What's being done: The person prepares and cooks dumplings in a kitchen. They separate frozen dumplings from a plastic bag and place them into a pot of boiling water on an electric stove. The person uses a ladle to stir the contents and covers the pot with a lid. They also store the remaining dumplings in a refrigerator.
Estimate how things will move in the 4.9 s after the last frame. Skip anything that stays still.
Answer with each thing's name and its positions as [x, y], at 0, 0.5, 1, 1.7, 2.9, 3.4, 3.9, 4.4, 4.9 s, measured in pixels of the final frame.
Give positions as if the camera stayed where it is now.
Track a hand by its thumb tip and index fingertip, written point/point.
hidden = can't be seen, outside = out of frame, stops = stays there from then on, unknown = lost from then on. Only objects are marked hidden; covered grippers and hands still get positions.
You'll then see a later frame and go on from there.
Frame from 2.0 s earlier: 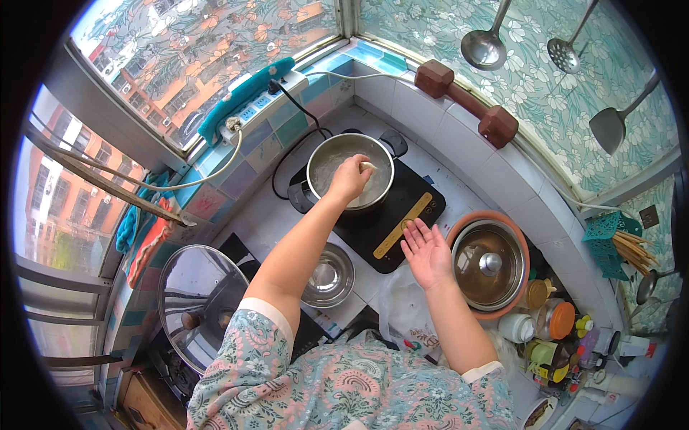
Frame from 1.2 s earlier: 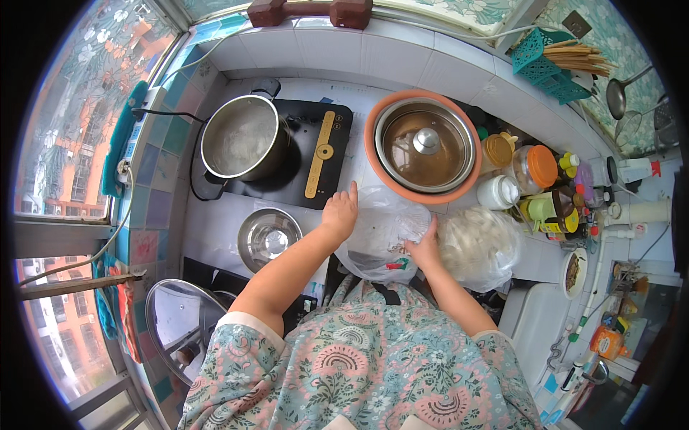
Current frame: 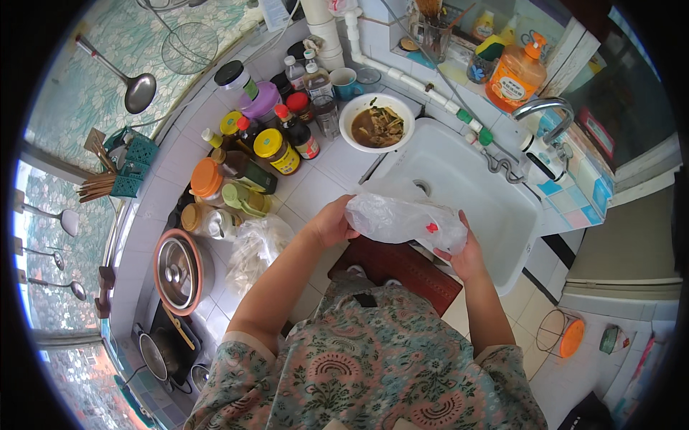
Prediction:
white plastic bag with red and green print: [405, 223] [435, 203] [478, 185] [453, 205] hidden hidden hidden hidden hidden
clear plastic bag of dumplings: [256, 253] [256, 253] [256, 253] [259, 262] [199, 279] [243, 277] [253, 269] [258, 273] [257, 275]
left hand: [354, 197]/[369, 202] [401, 168]/[413, 188] [412, 173]/[424, 192] [265, 261]/[259, 256] [169, 302]/[166, 294] [185, 306]/[158, 300] [253, 279]/[240, 259] [254, 283]/[242, 266] [248, 276]/[238, 268]
right hand: [458, 224]/[451, 213] [463, 215]/[464, 219] [496, 203]/[499, 197] [462, 210]/[461, 207] [220, 284]/[209, 285] [255, 271]/[241, 256] [263, 270]/[249, 258] [269, 264]/[257, 256] [269, 271]/[261, 262]

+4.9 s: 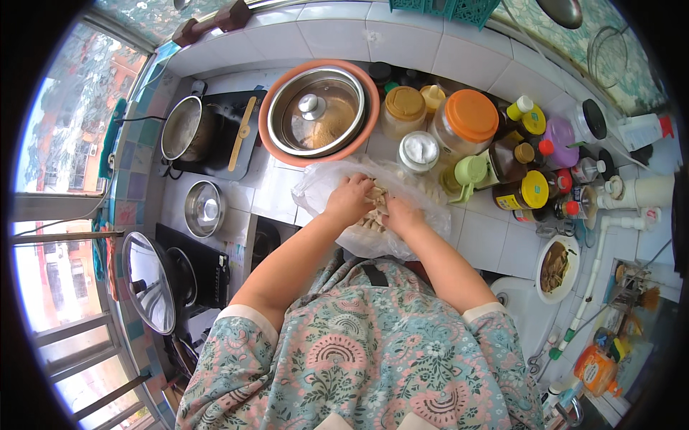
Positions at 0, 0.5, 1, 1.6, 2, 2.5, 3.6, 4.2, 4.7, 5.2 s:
clear plastic bag of dumplings: [374, 207] [373, 212] [373, 212] [373, 212] [373, 212] [373, 212] [373, 212] [373, 212] [384, 212] [387, 214]
handful of dumplings: hidden [332, 209] [174, 143] [202, 117] [186, 121] [198, 108] hidden hidden hidden hidden
handful of dumplings: hidden [389, 208] [262, 167] [238, 153] [233, 148] [227, 146] [192, 127] hidden hidden hidden
left hand: [370, 203]/[371, 185] [315, 201]/[343, 195] [165, 142]/[179, 133] [206, 122]/[205, 118] [185, 120]/[188, 115] [195, 108]/[194, 104] [194, 131]/[189, 125] [214, 140]/[222, 140] [348, 205]/[354, 200] [401, 211]/[409, 203]
right hand: [385, 219]/[388, 202] [377, 208]/[373, 200] [251, 166]/[253, 156] [232, 150]/[233, 146] [227, 147]/[229, 141] [221, 150]/[226, 140] [217, 127]/[220, 116] [361, 166]/[347, 159] [418, 243]/[421, 239] [444, 215]/[443, 202]

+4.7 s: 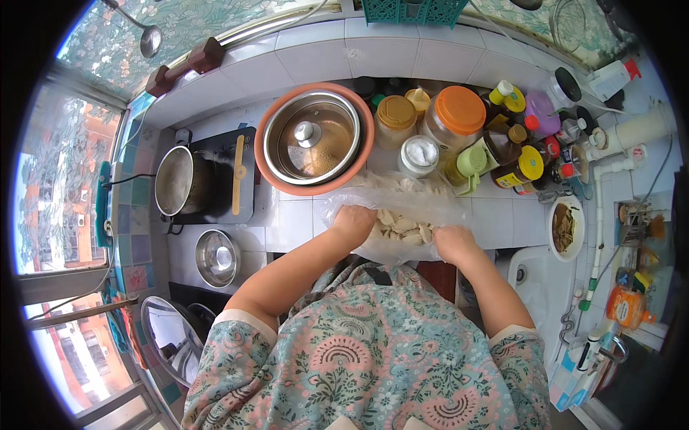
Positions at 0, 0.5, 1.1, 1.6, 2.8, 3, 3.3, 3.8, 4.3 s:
clear plastic bag of dumplings: [398, 220] [401, 221] [408, 221] [402, 217] [358, 224] [351, 226] [354, 232] [376, 224] [403, 218]
handful of dumplings: hidden hidden hidden hidden [189, 193] [186, 195] [178, 178] hidden hidden
left hand: [363, 222]/[368, 216] [414, 215]/[418, 206] [422, 222]/[430, 206] [426, 225]/[425, 210] [190, 203]/[188, 197] [187, 199]/[185, 192] [181, 183]/[175, 183] [156, 165]/[158, 162] [338, 237]/[339, 179]
right hand: [437, 241]/[439, 237] [457, 209]/[452, 197] [466, 219]/[463, 202] [459, 223]/[460, 204] [304, 196]/[298, 184] [298, 198]/[292, 185] [305, 205]/[300, 192] [317, 211]/[313, 197] [449, 254]/[473, 195]

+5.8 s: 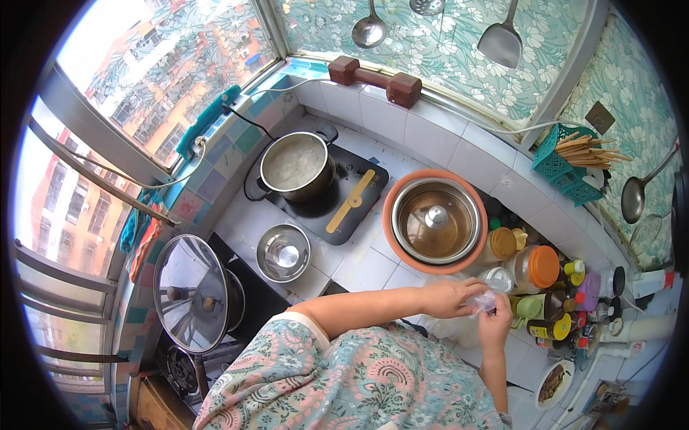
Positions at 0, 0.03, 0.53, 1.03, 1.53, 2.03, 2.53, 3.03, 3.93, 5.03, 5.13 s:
clear plastic bag of dumplings: [463, 319] [463, 320] [469, 311] [463, 321] [455, 323] [456, 313] [449, 313] stops
metal spatula: [507, 26] [507, 26] [507, 26] [507, 26] [507, 26] [507, 26] [507, 26] [507, 26] [507, 26] outside outside
handful of dumplings: hidden hidden hidden hidden hidden [444, 312] [305, 169] [302, 146] hidden hidden hidden
left hand: [470, 310]/[485, 289] [469, 312]/[484, 291] [441, 261]/[446, 259] [451, 324]/[458, 322] [433, 328]/[453, 325] [450, 301]/[456, 305] [305, 168]/[303, 165] [305, 147]/[303, 143] [511, 117]/[523, 98] outside outside
right hand: [483, 307]/[487, 298] [484, 307]/[488, 298] [512, 337]/[518, 336] [503, 368]/[504, 351] [504, 373]/[508, 353] [499, 342]/[498, 321] [493, 318]/[488, 299] [494, 328]/[492, 306] [505, 303]/[509, 288] [516, 335]/[523, 320] [516, 327]/[521, 312]

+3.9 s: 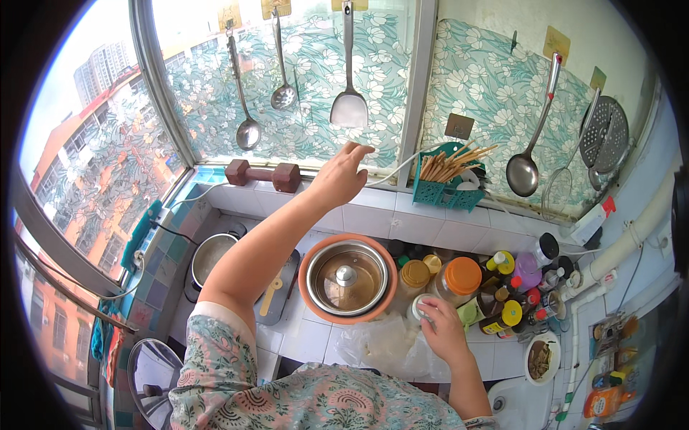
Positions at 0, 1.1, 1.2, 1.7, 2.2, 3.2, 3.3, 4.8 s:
metal spatula: [349, 75] [328, 61] [320, 49] [319, 279] [232, 249] [239, 263] [239, 264] [237, 271]
left hand: [364, 172]/[370, 151] [333, 46]/[338, 52] [327, 33]/[330, 38] [312, 286]/[318, 279] [199, 279]/[193, 264] [184, 276]/[180, 267] [183, 274]/[179, 265] [181, 279]/[177, 270]
right hand: [424, 322]/[421, 308] [449, 342]/[448, 327] [444, 336]/[441, 323] [362, 295]/[357, 283] [263, 255]/[262, 243] [255, 249]/[254, 246] [257, 252]/[254, 249] [250, 262]/[251, 258]

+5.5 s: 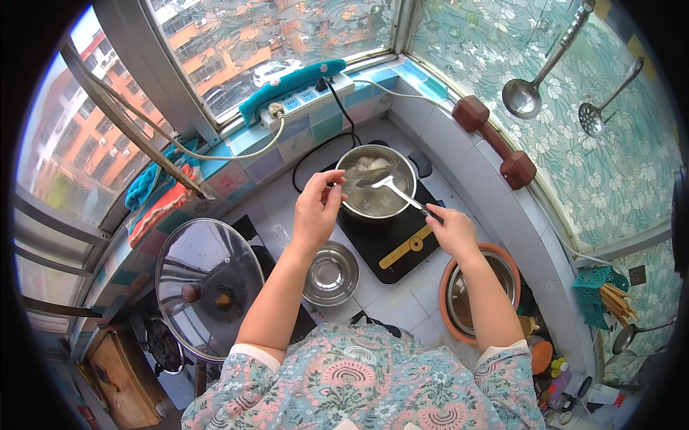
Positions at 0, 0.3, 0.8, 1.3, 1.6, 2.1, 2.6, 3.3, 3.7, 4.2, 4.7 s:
metal spatula: [401, 193] [427, 206] [437, 236] [436, 244] [461, 261] [467, 286] [467, 294] [483, 306] [489, 324] stops
left hand: [338, 188]/[342, 173] [360, 196]/[366, 183] [398, 218]/[404, 211] [433, 279]/[432, 270] [451, 293]/[452, 285] [463, 316]/[460, 311] [462, 319]/[464, 312] [477, 328]/[478, 324] [511, 341]/[505, 343] outside outside
right hand: [429, 219]/[430, 206] [450, 254]/[455, 239] [454, 284]/[459, 274] [421, 297]/[432, 287] [433, 308]/[448, 298] [447, 331]/[459, 322] [471, 341]/[480, 329] [497, 359]/[506, 350] [504, 401]/[513, 394] outside outside

